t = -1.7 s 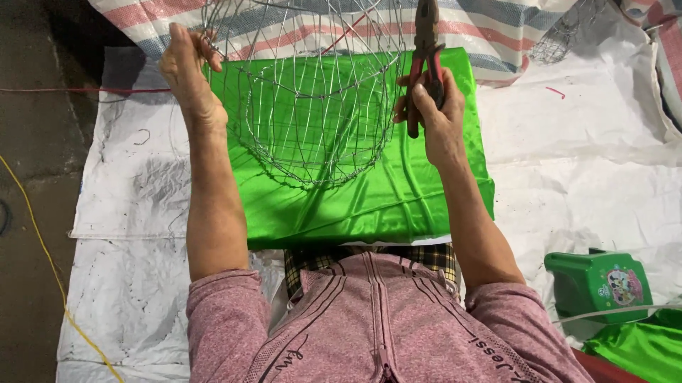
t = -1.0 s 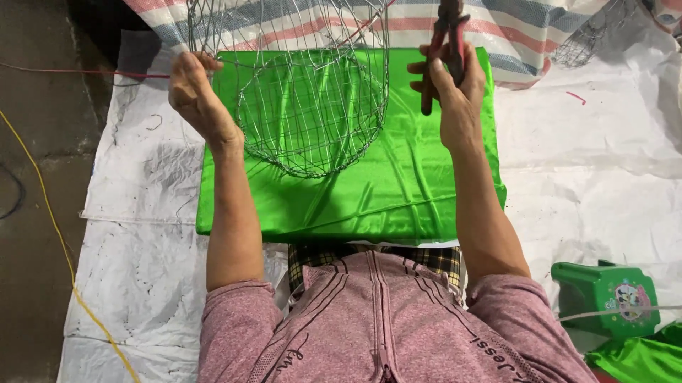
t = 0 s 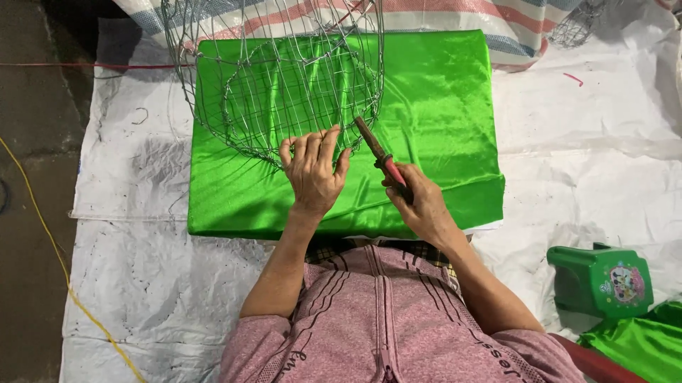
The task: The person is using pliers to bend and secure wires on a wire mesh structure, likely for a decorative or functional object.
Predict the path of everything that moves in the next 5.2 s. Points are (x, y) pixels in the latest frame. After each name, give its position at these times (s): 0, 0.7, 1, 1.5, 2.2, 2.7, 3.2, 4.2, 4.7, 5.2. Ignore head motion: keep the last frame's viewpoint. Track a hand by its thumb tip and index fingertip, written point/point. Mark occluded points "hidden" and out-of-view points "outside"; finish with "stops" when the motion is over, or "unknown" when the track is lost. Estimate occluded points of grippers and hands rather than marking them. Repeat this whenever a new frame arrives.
red-handled pliers: (385, 162) (384, 162) (386, 163) (381, 167) (371, 163) (371, 162) (368, 173) (370, 176) stops
left hand: (350, 145)/(337, 125) (351, 143)/(338, 124) (351, 144)/(339, 124) (343, 143)/(338, 125) (345, 144)/(338, 126) (347, 145)/(339, 125) (340, 144)/(337, 126) (357, 177)/(367, 167) (367, 183)/(375, 178) (371, 184)/(379, 180)
right hand: (385, 190)/(387, 178) (387, 183)/(392, 174) (387, 187)/(391, 176) (401, 190)/(388, 186) (379, 189)/(369, 172) (376, 191)/(366, 173) (378, 199)/(361, 184) (381, 202)/(368, 186) (381, 204)/(370, 179) (390, 208)/(385, 184)

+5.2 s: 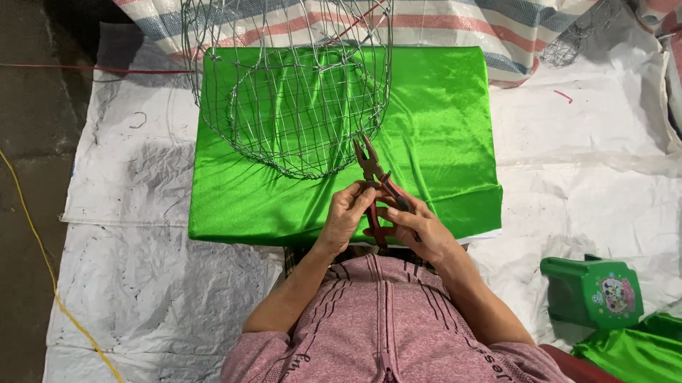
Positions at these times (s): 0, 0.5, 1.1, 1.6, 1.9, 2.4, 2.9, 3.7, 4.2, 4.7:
left hand: (376, 190)/(383, 186) (372, 186)/(378, 181) (350, 153)/(335, 134) (339, 147)/(345, 143) stops
right hand: (392, 214)/(387, 191) (379, 205)/(371, 180) (379, 202)/(369, 179) (381, 206)/(369, 189) (378, 203)/(368, 186) (379, 198)/(370, 187) (376, 196)/(369, 187) (372, 197)/(370, 190) (380, 204)/(372, 193) (385, 202)/(375, 190)

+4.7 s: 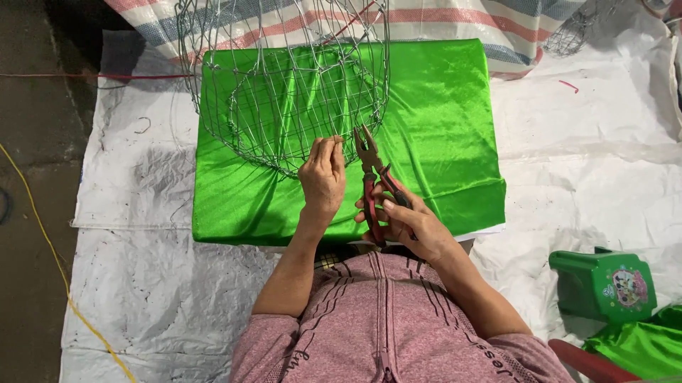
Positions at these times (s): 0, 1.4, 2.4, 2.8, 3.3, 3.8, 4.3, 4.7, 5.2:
red-handled pliers: (375, 176) (377, 170) (383, 163) (398, 175) (379, 174) (379, 169) (380, 169) (375, 168) (372, 168)
left hand: (339, 143)/(343, 143) (338, 147)/(344, 147) (338, 148)/(344, 146) (337, 146)/(341, 140) (335, 148)/(338, 139) (340, 149)/(343, 147) (337, 159)/(336, 143) (374, 185)/(379, 183) (371, 182)/(381, 184)
right hand: (384, 202)/(373, 190) (395, 190)/(380, 186) (388, 186)/(385, 181) (413, 196)/(400, 193) (395, 196)/(383, 191) (387, 189)/(382, 186) (391, 187)/(382, 187) (382, 190)/(374, 190) (387, 202)/(373, 184)

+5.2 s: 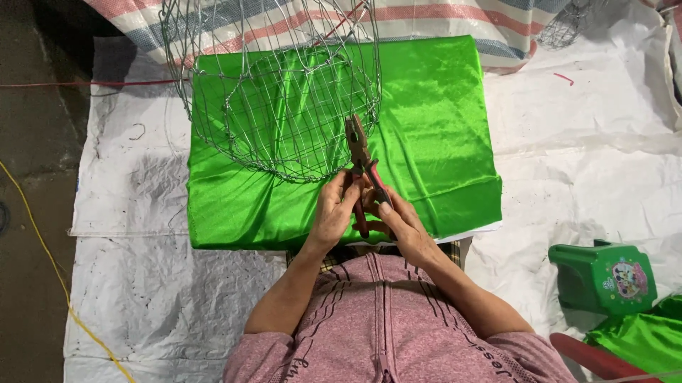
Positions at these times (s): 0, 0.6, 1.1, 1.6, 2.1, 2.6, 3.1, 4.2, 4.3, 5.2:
red-handled pliers: (363, 168) (357, 168) (352, 174) (362, 170) (367, 169) (364, 167) (367, 170) (376, 169) stops
left hand: (362, 182)/(373, 184) (375, 189)/(362, 183) (369, 183)/(365, 182) (361, 171)/(369, 178) (318, 161)/(319, 154) (321, 155)/(323, 142) (323, 149)/(324, 137) (330, 149)/(325, 145) (321, 149)/(322, 147) (322, 150)/(321, 151)
right hand: (380, 202)/(366, 184) (362, 206)/(351, 202) (358, 227)/(351, 215) (370, 202)/(359, 197) (369, 197)/(352, 181) (374, 193)/(349, 172) (367, 198)/(365, 180) (381, 189)/(377, 183) stops

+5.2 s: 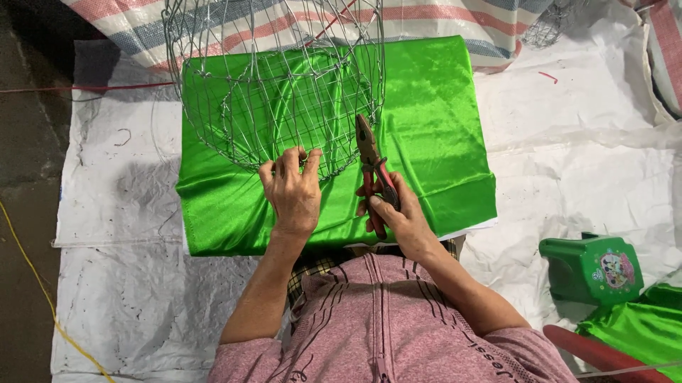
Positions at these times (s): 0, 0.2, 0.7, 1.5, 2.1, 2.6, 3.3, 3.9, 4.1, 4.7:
red-handled pliers: (373, 168) (373, 168) (377, 168) (428, 58) (371, 43) (415, 125) (364, 186) (323, 201) (309, 199) (309, 196)
left hand: (316, 154)/(315, 156) (316, 154)/(315, 154) (316, 156)/(314, 157) (233, 100)/(207, 82) (180, 60)/(193, 79) (231, 109)/(214, 102) (374, 223)/(365, 188) (334, 230)/(318, 203) (324, 233)/(321, 229) (314, 227)/(305, 208)
right hand: (373, 196)/(375, 187) (376, 193)/(374, 183) (379, 191)/(377, 183) (411, 96)/(418, 88) (360, 89)/(363, 67) (416, 169)/(411, 147) (359, 224)/(355, 200) (370, 208)/(359, 194) (393, 153)/(381, 141) (387, 47)/(382, 32)

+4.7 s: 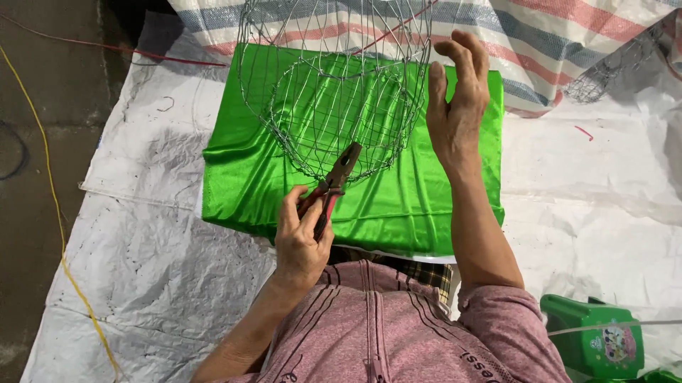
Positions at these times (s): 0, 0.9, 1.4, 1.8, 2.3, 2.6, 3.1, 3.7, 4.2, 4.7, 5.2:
red-handled pliers: (329, 188) (327, 177) (328, 177) (329, 176) (332, 176) (332, 177) (328, 174) (336, 181) stops
left hand: (327, 220)/(322, 199) (326, 210)/(321, 189) (331, 204)/(318, 197) (335, 202)/(318, 195) (337, 203)/(321, 196) (335, 203)/(320, 198) (326, 194)/(316, 191) (336, 214)/(328, 206) (344, 217)/(329, 209) (345, 220)/(332, 213) (346, 214)/(337, 215)
right hand: (437, 62)/(434, 48) (413, 57)/(427, 28) (415, 58)/(428, 23) (416, 57)/(428, 23) (416, 60)/(431, 28) (418, 61)/(430, 29) (418, 61)/(429, 27) (412, 57)/(426, 24) (409, 59)/(424, 27) (404, 65)/(446, 29) (345, 196)/(346, 204)

